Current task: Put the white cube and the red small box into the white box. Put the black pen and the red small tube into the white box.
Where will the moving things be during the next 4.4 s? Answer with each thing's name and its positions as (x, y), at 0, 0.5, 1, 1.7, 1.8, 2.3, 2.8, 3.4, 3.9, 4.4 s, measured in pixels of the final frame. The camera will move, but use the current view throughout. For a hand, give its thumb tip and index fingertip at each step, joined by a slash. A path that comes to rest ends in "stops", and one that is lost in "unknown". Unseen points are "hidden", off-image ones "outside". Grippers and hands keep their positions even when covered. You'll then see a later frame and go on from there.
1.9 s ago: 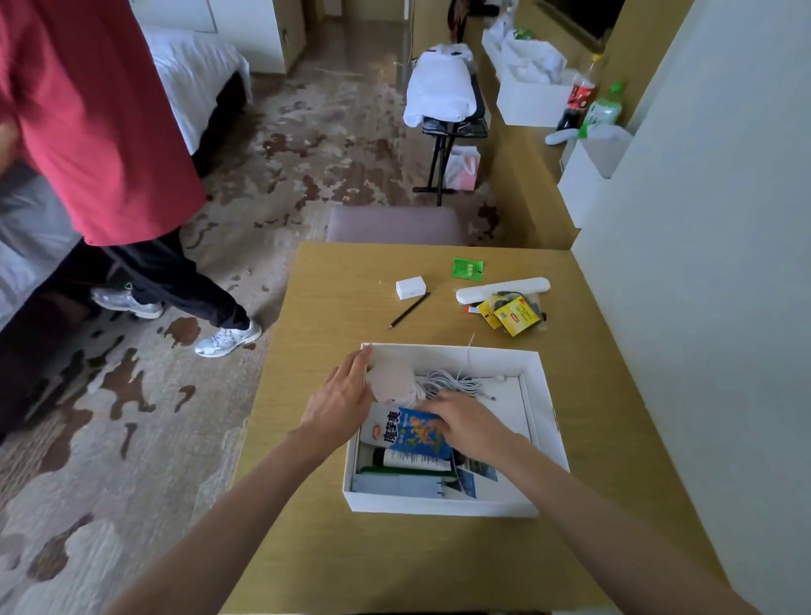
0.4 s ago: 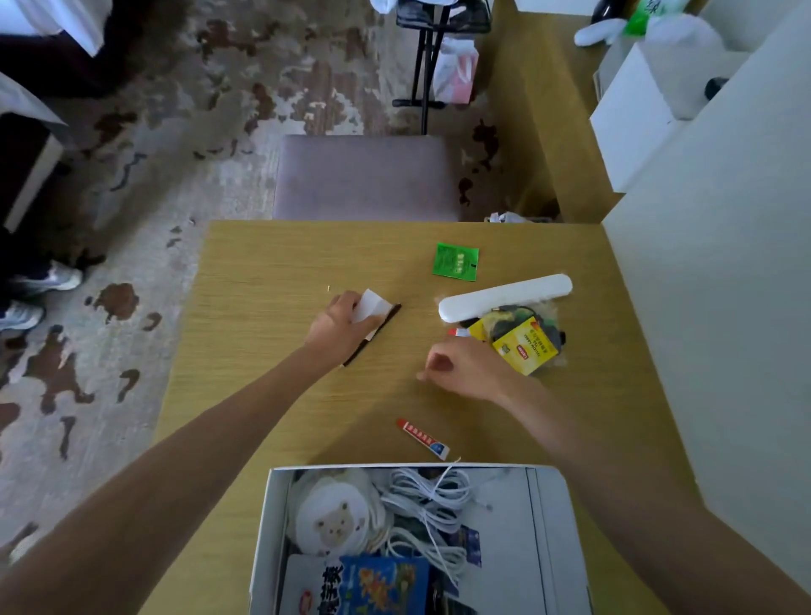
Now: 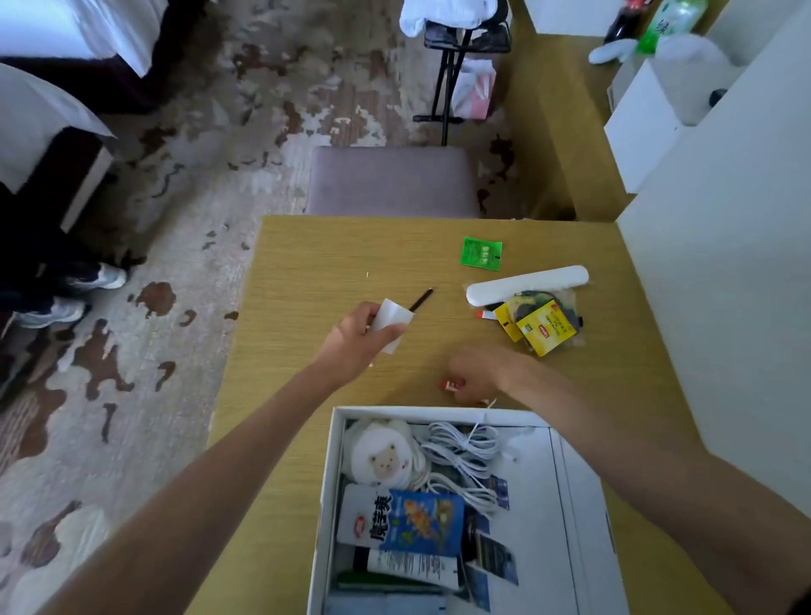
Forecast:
small white cube: (390, 323) (405, 478) (435, 568) (500, 606) (503, 607) (484, 610) stops
small red toothpaste tube: (454, 385) (494, 509) (483, 532) stops
black pen: (414, 306) (414, 306) (414, 306) (414, 306) (414, 306) (414, 306) (414, 306) (414, 306) (422, 318) (431, 329)
left hand: (402, 325)/(386, 317) (429, 479)/(413, 440) (449, 568)/(421, 526) outside/(500, 568) outside/(490, 562) (425, 580)/(444, 584) (421, 511)/(439, 528) (420, 332)/(414, 314) (418, 319)/(410, 316) (423, 344)/(432, 334)
right hand: (458, 391)/(472, 389) (502, 536)/(500, 525) (509, 540)/(501, 534) outside/(509, 578) (510, 606)/(518, 583) (499, 603)/(494, 585) (513, 581)/(500, 568) (526, 362)/(513, 356) (496, 313)/(485, 305) (476, 313)/(473, 315)

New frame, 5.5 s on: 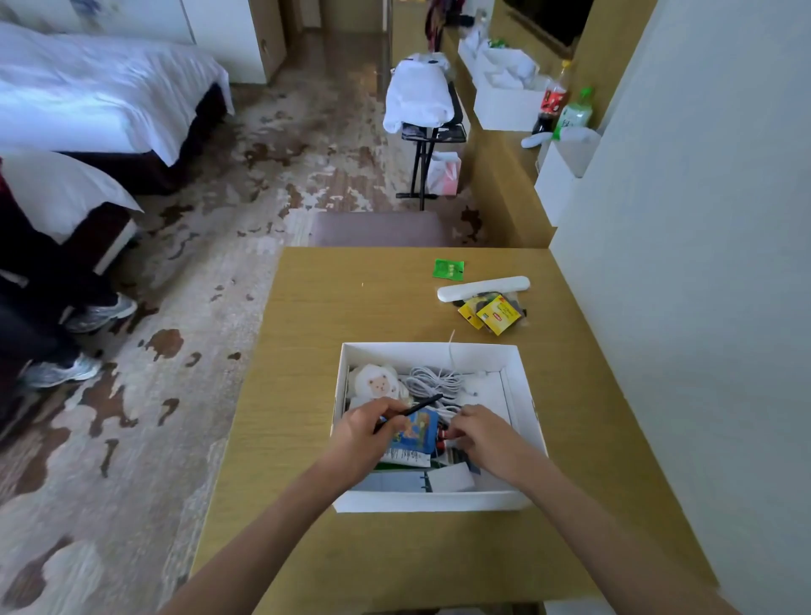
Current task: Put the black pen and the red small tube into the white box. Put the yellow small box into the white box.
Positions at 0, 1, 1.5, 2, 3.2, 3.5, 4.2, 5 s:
black pen: (411, 410) (403, 465) (396, 466) stops
yellow tea packet: (498, 314) (498, 314) (498, 314) (498, 314) (490, 307) (460, 302) (485, 346) (501, 469)
yellow tea packet: (471, 313) (471, 313) (471, 313) (471, 313) (443, 307) (442, 309) (478, 353) (499, 472)
left hand: (401, 416)/(407, 411) (389, 418)/(411, 413) (382, 377)/(399, 382) (437, 316)/(446, 316) (430, 301)/(429, 306) (429, 294)/(429, 299) (467, 346)/(460, 351) (458, 483)/(457, 460)
right hand: (462, 441)/(452, 436) (444, 454)/(438, 450) (436, 423)/(435, 422) (506, 308)/(505, 310) (501, 302)/(500, 295) (474, 299)/(471, 290) (503, 341)/(496, 336) (522, 436)/(518, 438)

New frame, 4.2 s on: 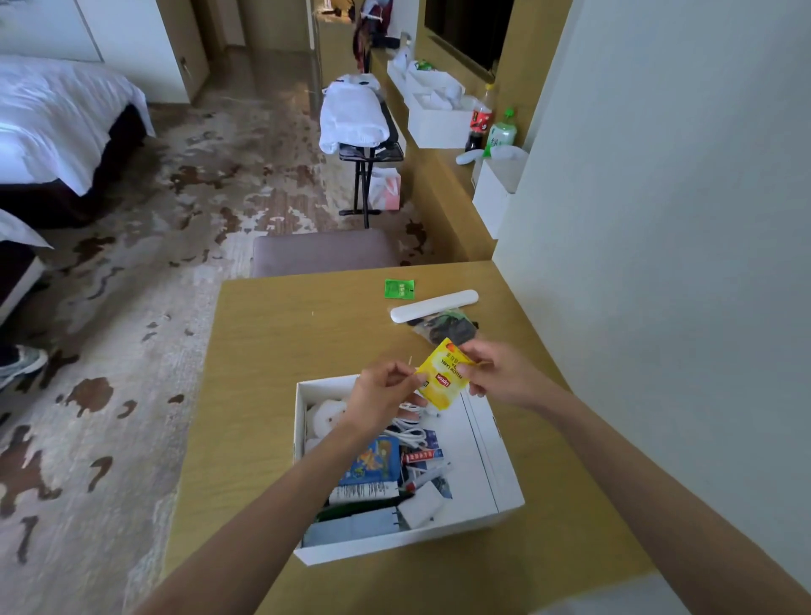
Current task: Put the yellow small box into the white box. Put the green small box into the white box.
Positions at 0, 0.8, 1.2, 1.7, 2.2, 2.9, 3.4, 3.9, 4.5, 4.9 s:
yellow tea packet: (444, 373) (471, 492) stops
yellow tea packet: (437, 382) (470, 496) (462, 498) hidden hidden hidden hidden hidden hidden hidden
green tea packet: (399, 289) (399, 289) (399, 289) (399, 289) (399, 289) (406, 289) (403, 284) (420, 314) (455, 400) (465, 458)
green tea packet: (450, 316) (450, 316) (450, 316) (450, 316) (450, 316) (456, 317) (474, 277) (435, 319) (460, 402) (467, 459)
left hand: (426, 377)/(419, 382) (431, 515)/(428, 490) (423, 481)/(421, 478) (414, 346)/(422, 348) (414, 318)/(416, 322) (393, 290)/(395, 276) (398, 284)/(395, 288) (415, 315)/(424, 317) (447, 403)/(458, 399) (424, 455)/(428, 442)
right hand: (460, 366)/(453, 362) (488, 456)/(484, 458) (477, 471)/(470, 458) (471, 364)/(469, 364) (485, 321)/(472, 316) (463, 317)/(460, 319) (492, 276)/(488, 276) (453, 299)/(446, 298) (466, 380)/(462, 361) (462, 446)/(456, 436)

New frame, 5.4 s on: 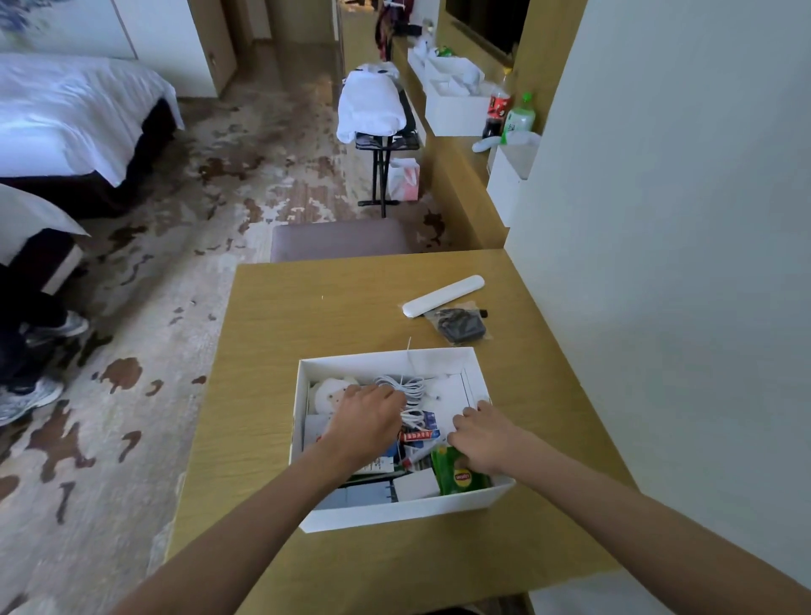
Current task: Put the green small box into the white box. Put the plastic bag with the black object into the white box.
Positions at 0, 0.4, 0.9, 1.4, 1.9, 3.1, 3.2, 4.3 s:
black power adapter in plastic bag: (459, 325) (459, 325) (459, 325) (454, 331) (470, 297) (427, 411) (433, 413) (450, 394)
left hand: (391, 410)/(396, 410) (403, 359)/(411, 354) (436, 315)/(438, 322) (444, 335)/(444, 332) (438, 307)/(441, 288) (380, 405)/(405, 383) (385, 404)/(412, 382) (391, 406)/(406, 408)
right hand: (455, 456)/(460, 437) (450, 379)/(449, 378) (485, 321)/(483, 319) (469, 332)/(471, 329) (486, 285)/(485, 294) (433, 407)/(444, 374) (436, 404)/(442, 370) (449, 378)/(468, 351)

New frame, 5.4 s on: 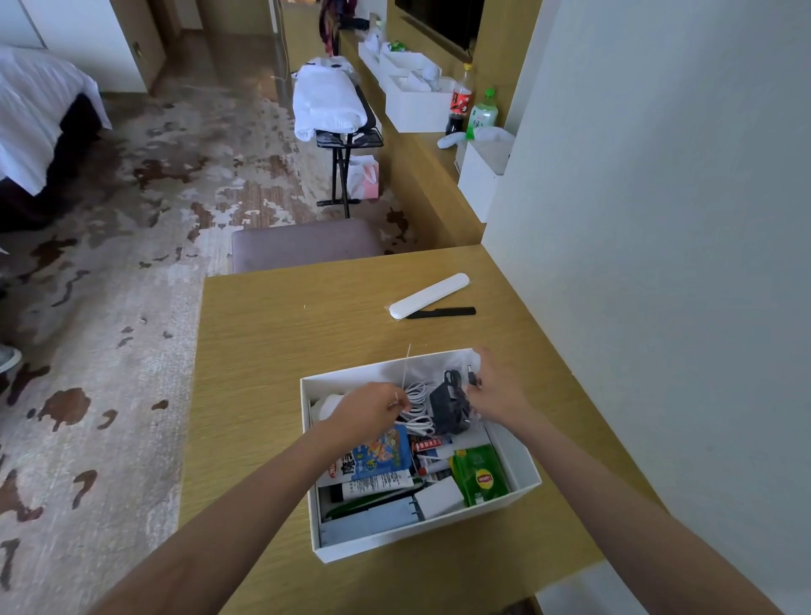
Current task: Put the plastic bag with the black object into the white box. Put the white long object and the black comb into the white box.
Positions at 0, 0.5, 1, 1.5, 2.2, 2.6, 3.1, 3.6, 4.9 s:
long white case: (430, 295) (430, 295) (430, 295) (430, 295) (435, 293) (427, 295) (395, 283) (392, 402) (433, 493)
black comb: (441, 312) (441, 312) (441, 312) (441, 312) (446, 315) (442, 334) (474, 282) (423, 372) (445, 431)
left hand: (400, 400)/(407, 406) (407, 401)/(413, 404) (380, 416)/(410, 399) (413, 314)/(433, 311) (420, 304)/(411, 292) (419, 307)/(412, 305) (375, 313)/(371, 305) (330, 423)/(345, 396) (421, 500)/(430, 477)
right hand: (465, 383)/(471, 347) (463, 400)/(463, 368) (465, 421)/(456, 403) (495, 324)/(489, 323) (448, 316)/(447, 302) (458, 336)/(456, 327) (476, 287)/(468, 288) (427, 397)/(423, 373) (489, 420)/(465, 422)

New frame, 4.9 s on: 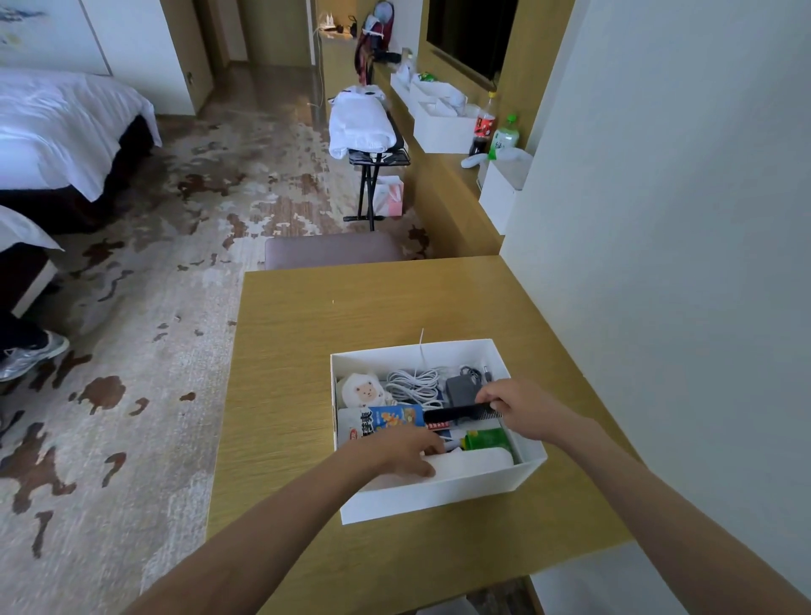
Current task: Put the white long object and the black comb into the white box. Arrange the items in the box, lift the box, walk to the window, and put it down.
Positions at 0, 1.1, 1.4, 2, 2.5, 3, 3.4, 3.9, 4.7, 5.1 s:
white cardboard box: (431, 429) (431, 429) (431, 429) (431, 429) (430, 443) (426, 442) (412, 451) (311, 439) (279, 432) (184, 485)
black comb: (459, 412) (419, 441) (419, 452) (440, 450) (440, 450) (440, 450) (440, 450) hidden hidden hidden
left hand: (435, 468)/(444, 450) (364, 420)/(377, 420) (353, 410)/(368, 409) (351, 369)/(361, 349) (374, 354)/(364, 359) (376, 351)/(374, 361) (351, 365)/(350, 376) (233, 377)/(229, 381) (176, 461)/(166, 466) (25, 576)/(23, 579)
right hand: (500, 401)/(478, 402) (454, 425)/(432, 429) (445, 437)/(424, 444) (463, 368)/(451, 369) (453, 353)/(453, 351) (445, 353)/(466, 355) (426, 355)/(447, 363) (319, 354)/(344, 353) (369, 399)/(369, 407) (289, 420)/(289, 430)

